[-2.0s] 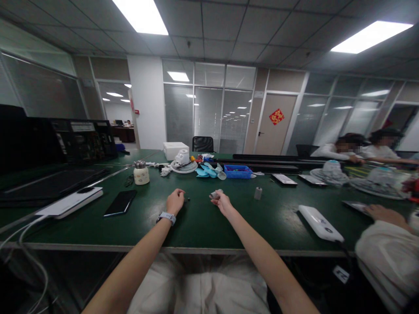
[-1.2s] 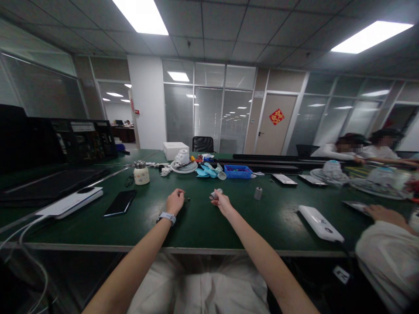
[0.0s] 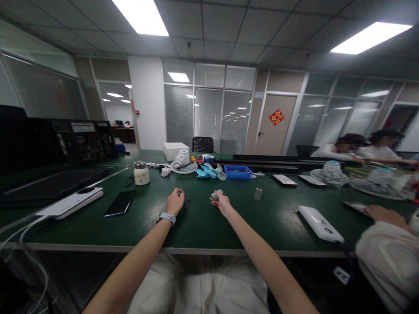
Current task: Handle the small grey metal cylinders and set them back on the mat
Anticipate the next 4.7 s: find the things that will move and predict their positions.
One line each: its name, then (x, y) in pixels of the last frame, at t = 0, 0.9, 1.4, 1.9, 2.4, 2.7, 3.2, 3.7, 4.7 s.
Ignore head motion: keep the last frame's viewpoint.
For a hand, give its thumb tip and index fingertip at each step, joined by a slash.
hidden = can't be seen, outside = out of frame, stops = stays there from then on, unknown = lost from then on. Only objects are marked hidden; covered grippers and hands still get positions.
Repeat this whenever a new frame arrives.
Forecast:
small grey metal cylinder: (215, 195) (215, 194) (213, 196) (232, 193) (249, 190) stops

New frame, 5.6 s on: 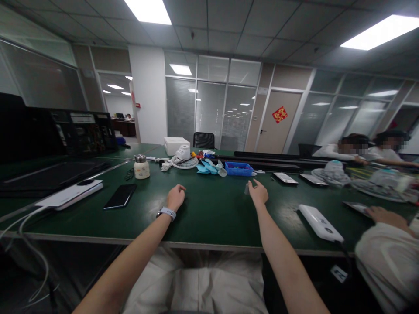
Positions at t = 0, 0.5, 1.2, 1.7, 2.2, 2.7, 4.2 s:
small grey metal cylinder: hidden (260, 190) (198, 189) (197, 193) (202, 193) stops
left hand: (181, 191)/(185, 190) (181, 191)/(185, 190) (194, 187)/(194, 185) (195, 187)/(196, 188) (190, 189)/(189, 190) (186, 190)/(185, 192) (187, 191)/(186, 193)
right hand: (252, 182)/(255, 181) (258, 192)/(263, 188) (195, 193)/(198, 184) (194, 196)/(198, 183) (197, 196)/(202, 187) (197, 196)/(201, 190) (196, 196)/(202, 191)

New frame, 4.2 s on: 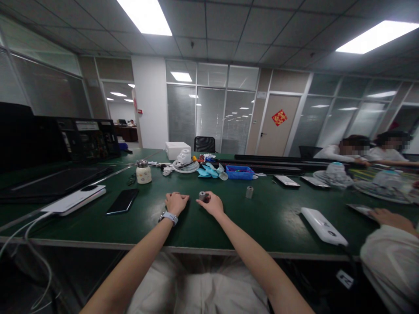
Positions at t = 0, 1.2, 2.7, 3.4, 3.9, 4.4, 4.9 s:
left hand: (189, 196)/(188, 197) (185, 193)/(185, 191) (179, 194)/(184, 198) stops
right hand: (197, 201)/(203, 195) (198, 200)/(203, 197) (201, 198)/(205, 194) (203, 200)/(203, 192) (203, 204)/(200, 195) (203, 198)/(205, 191) (211, 188)/(207, 189)

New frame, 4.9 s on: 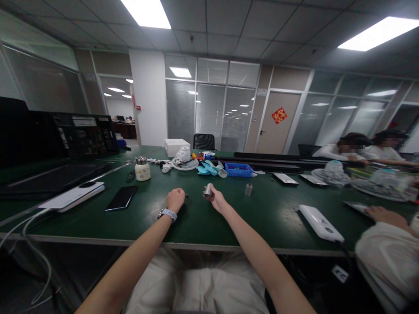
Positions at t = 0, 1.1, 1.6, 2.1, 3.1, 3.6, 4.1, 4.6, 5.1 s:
right hand: (210, 185)/(206, 186) (212, 190)/(207, 188) (212, 188)/(207, 189) (213, 188)/(207, 189) (213, 186)/(208, 190) (204, 194)/(206, 191) stops

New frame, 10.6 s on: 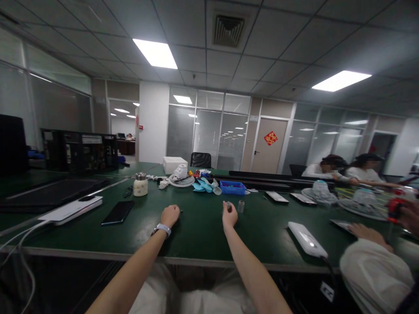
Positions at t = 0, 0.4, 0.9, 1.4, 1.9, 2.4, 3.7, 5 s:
small grey metal cylinder: (241, 207) (241, 207) (241, 207) (241, 207) (241, 207) (241, 207) (236, 200) (196, 210)
small grey metal cylinder: (229, 208) (249, 211) (245, 212) stops
left hand: (176, 208)/(180, 213) (177, 208)/(180, 212) (174, 206)/(177, 210) (174, 206)/(178, 210) (174, 207)/(178, 210) (174, 207)/(178, 210) (175, 207)/(179, 211) (187, 200)/(187, 201)
right hand: (225, 203)/(228, 203) (244, 208)/(248, 207) (195, 214)/(197, 206) (185, 209)/(185, 210) (243, 202)/(243, 201) (247, 205)/(246, 203) (233, 198)/(239, 191) (191, 214)/(195, 209)

